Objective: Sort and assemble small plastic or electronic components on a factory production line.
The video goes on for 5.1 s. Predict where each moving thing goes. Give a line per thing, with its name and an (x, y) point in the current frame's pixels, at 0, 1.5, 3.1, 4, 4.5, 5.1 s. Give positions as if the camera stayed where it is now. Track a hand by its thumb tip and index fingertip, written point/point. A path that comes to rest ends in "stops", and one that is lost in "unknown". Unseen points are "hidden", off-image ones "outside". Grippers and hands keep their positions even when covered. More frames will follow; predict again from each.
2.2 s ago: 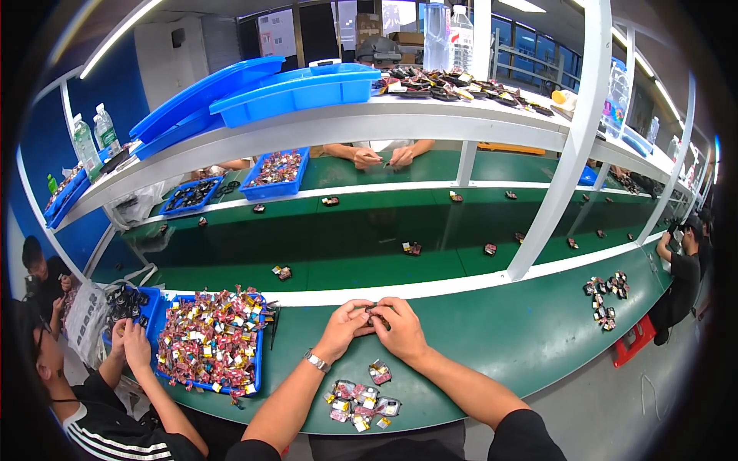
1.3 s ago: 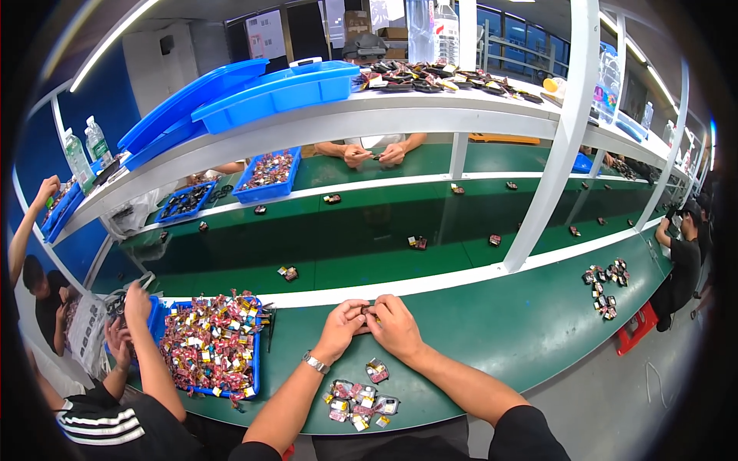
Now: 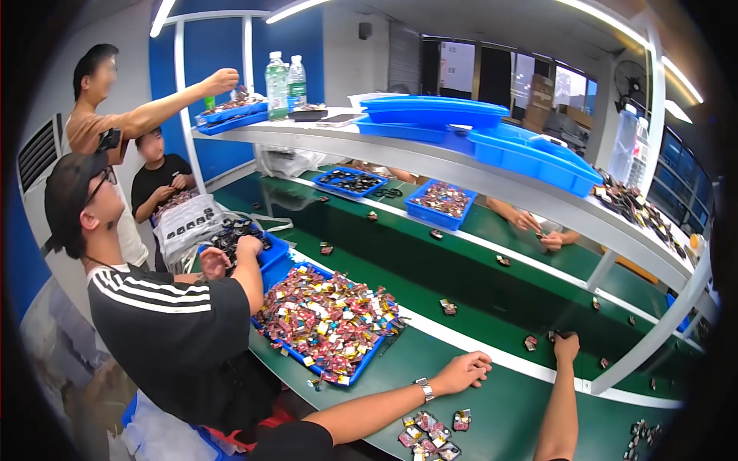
small black casing with circuit board: (553, 335) (620, 353) stops
small black casing with circuit board: (530, 342) (491, 378) (498, 377) (509, 371) (514, 371) (516, 371)
right hand: (556, 335)/(565, 336) (485, 387)/(485, 379) (480, 381)/(481, 375) (482, 381)/(484, 372) (483, 380)/(484, 371) (486, 376)/(489, 370)

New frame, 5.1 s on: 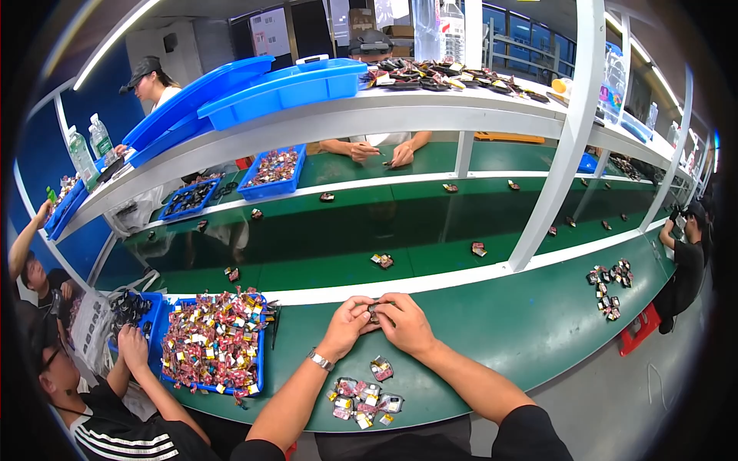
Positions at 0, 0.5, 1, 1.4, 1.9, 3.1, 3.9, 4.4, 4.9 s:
small black casing with circuit board: (374, 312) (374, 313) (377, 311) (435, 234) (474, 240) stops
small black casing with circuit board: (382, 260) (382, 260) (382, 260) (382, 260) (369, 304) (367, 317) stops
right hand: (380, 316)/(378, 309) (379, 316)/(378, 309) (391, 296)/(389, 288) (425, 242)/(436, 235) (386, 310)/(383, 280) (387, 324)/(386, 318) (382, 322)/(381, 318) (380, 321)/(378, 315) (379, 321)/(374, 312)

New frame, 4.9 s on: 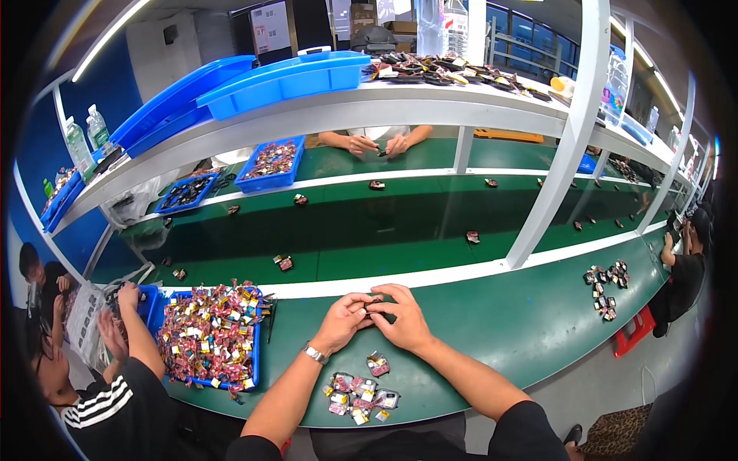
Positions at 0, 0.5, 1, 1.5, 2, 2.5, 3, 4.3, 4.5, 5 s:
small black casing with circuit board: (371, 309) (366, 307) (358, 306) (373, 312) (363, 305) (363, 305) (362, 307) (422, 247) stops
small black casing with circuit board: (284, 263) (284, 263) (284, 263) (284, 263) (284, 263) (284, 263) (284, 263) (333, 257) (332, 273) (371, 308)
left hand: (365, 309)/(371, 300) (365, 307)/(370, 295) (360, 305)/(364, 294) (366, 308)/(370, 299) (365, 311)/(370, 295) (366, 310)/(370, 296) (364, 304)/(367, 298) (339, 290)/(339, 285) (330, 287)/(331, 285) (365, 306)/(373, 296)
right hand: (376, 315)/(372, 306) (375, 309)/(374, 302) (371, 311)/(370, 302) (376, 308)/(377, 299) (376, 312)/(376, 302) (375, 313)/(376, 305) (372, 313)/(375, 307) (344, 266)/(357, 249) (355, 281)/(357, 256) (382, 322)/(372, 304)

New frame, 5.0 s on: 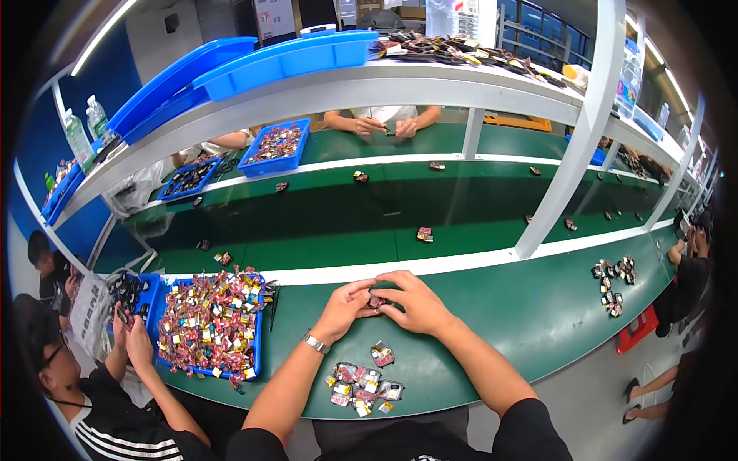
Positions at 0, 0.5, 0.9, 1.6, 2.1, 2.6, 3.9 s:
small black casing with circuit board: (376, 301) (382, 299) (385, 301) (391, 296) (388, 294) (382, 293) (384, 301)
right hand: (387, 311)/(377, 293) (381, 304)/(380, 299) (380, 310)/(378, 302) (376, 305)/(373, 298) (374, 305)/(371, 297) (379, 300)/(377, 292) (379, 296)/(382, 288)

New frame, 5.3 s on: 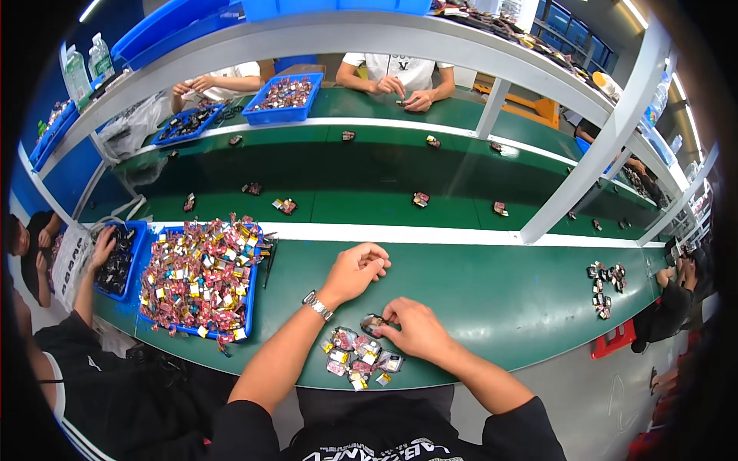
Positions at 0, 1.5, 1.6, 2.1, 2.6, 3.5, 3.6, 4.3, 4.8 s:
small black casing with circuit board: (374, 325) (379, 255) (380, 257) (383, 263) (382, 259) (384, 264) (385, 263) (381, 264) (379, 264)
left hand: (381, 261)/(385, 260) (371, 258)/(374, 245) (372, 259)/(375, 246) (377, 264)/(382, 252) stops
right hand: (381, 327)/(390, 317) (384, 275)/(386, 263) (390, 272)/(391, 262) (387, 271)/(382, 254) (398, 269)/(387, 255) (393, 271)/(391, 264) (393, 270)/(391, 263) (387, 272)/(386, 265) (386, 271)/(385, 262)

